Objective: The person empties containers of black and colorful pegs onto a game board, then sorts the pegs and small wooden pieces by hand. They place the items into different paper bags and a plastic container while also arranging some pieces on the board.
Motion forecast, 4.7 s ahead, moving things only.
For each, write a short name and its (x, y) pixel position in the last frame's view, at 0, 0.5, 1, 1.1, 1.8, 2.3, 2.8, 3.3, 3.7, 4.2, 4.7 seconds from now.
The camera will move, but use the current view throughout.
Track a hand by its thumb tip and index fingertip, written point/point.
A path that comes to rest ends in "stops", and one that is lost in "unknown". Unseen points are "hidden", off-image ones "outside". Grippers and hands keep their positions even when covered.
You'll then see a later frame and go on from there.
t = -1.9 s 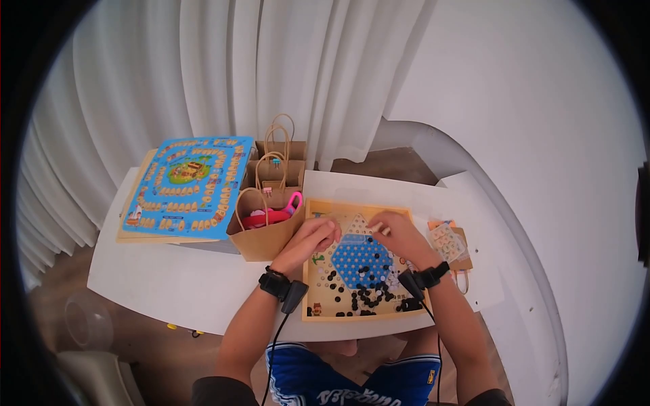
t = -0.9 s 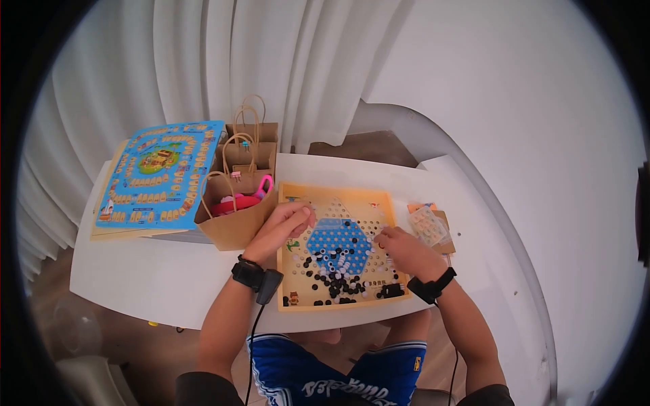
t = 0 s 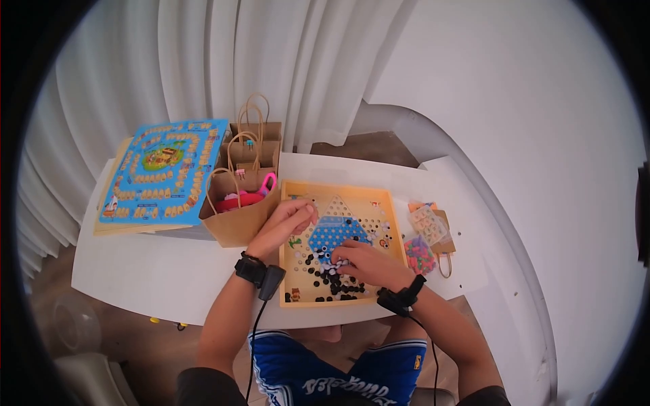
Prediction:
left hand: (312, 207)/(312, 225) (312, 207)/(312, 225) (328, 233)/(327, 232) (330, 238)/(332, 233) (341, 222)/(344, 213) (350, 279)/(353, 273) (345, 229)/(341, 219) (327, 272)/(329, 264) (326, 270)/(327, 264) (336, 221)/(336, 216) (323, 212)/(321, 219)
right hand: (342, 270)/(334, 257) (364, 243)/(354, 237) (420, 236)/(416, 236) stops

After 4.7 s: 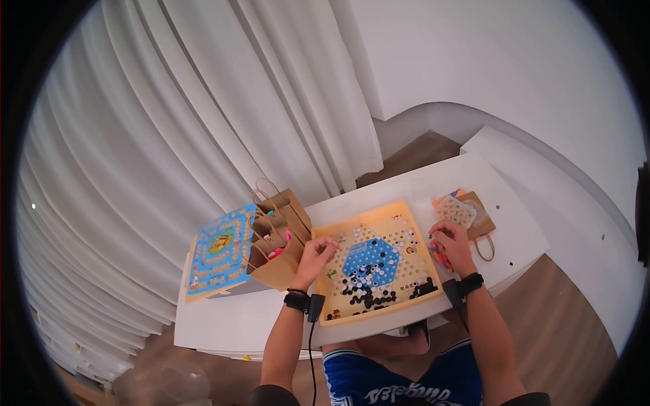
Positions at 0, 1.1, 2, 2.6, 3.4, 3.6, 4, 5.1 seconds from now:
right hand: (435, 234)/(432, 234) (370, 284)/(367, 279) (353, 273)/(347, 266) (360, 287)/(357, 281) (354, 269)/(353, 265) (346, 242)/(340, 233) (355, 279)/(350, 273) (346, 288)/(342, 283)

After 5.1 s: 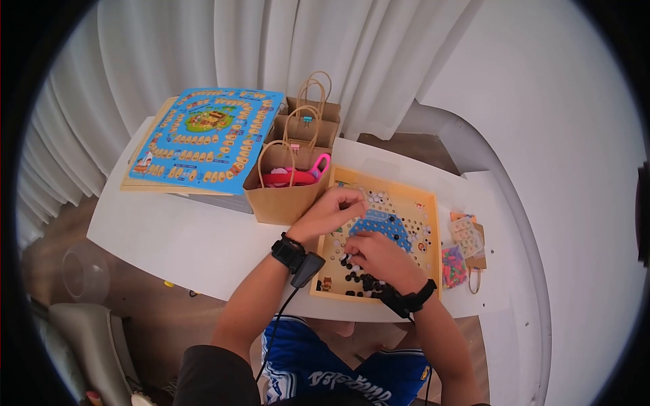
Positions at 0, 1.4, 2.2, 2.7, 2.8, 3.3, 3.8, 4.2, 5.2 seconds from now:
left hand: (365, 208)/(359, 218) (367, 208)/(361, 218) (367, 209)/(362, 219) (366, 209)/(360, 219) (367, 208)/(360, 219) (366, 209)/(361, 219) (369, 208)/(365, 219) (347, 244)/(351, 238) (360, 238)/(360, 230)
right hand: (353, 259)/(351, 251) (385, 253)/(386, 247) (391, 264)/(392, 257) (390, 263)/(391, 257) (391, 261)/(391, 253) (422, 223)/(421, 218) (454, 245)/(449, 246) (459, 247)/(455, 247) (461, 247)/(457, 248)

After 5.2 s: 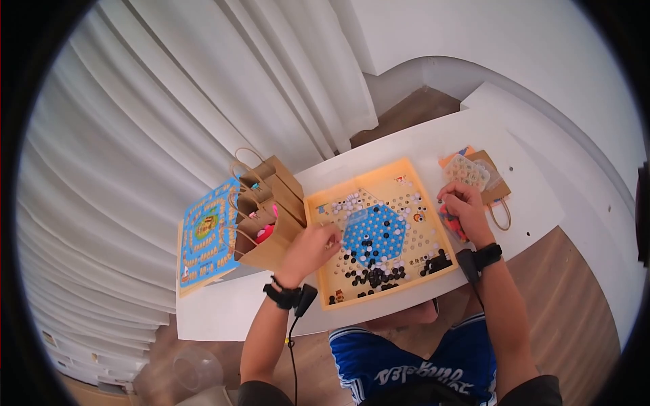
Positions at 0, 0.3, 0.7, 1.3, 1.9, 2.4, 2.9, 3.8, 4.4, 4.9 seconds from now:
left hand: (341, 246)/(337, 240) (346, 217)/(343, 211) (350, 251)/(351, 245) (363, 258)/(361, 253) (349, 217)/(347, 210) (361, 274)/(360, 267) (349, 236)/(350, 228) (331, 225)/(330, 233) stops
right hand: (445, 197)/(442, 201) (447, 196)/(443, 199) (447, 195)/(443, 199) (447, 195)/(443, 198) (447, 195)/(443, 197) (447, 195)/(443, 197) (447, 196)/(443, 198) (430, 196)/(426, 199) (403, 215)/(400, 209) (350, 198)/(346, 192)

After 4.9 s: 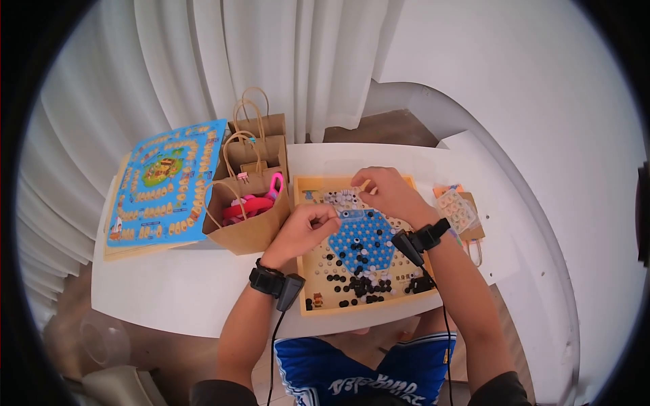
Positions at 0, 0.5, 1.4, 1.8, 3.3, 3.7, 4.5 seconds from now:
right hand: (363, 197)/(358, 188) (376, 213)/(375, 206) (386, 220)/(385, 214) (385, 225)/(385, 215) (389, 253)/(386, 245) (371, 207)/(363, 202) (407, 221)/(406, 218)

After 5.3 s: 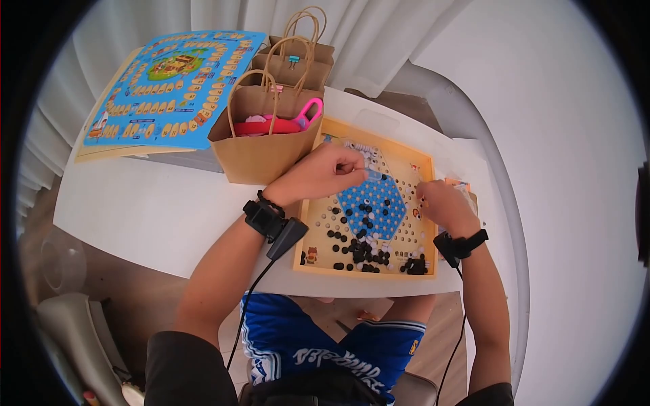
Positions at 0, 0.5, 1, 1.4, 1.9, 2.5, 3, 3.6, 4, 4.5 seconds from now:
right hand: (425, 204)/(424, 196) (410, 218)/(411, 212) (401, 231)/(401, 225) (402, 233)/(400, 226) (393, 187)/(393, 179) (393, 234)/(394, 225) (373, 216)/(375, 208) (393, 159)/(396, 146) (373, 247)/(369, 238) (382, 240)/(382, 235)

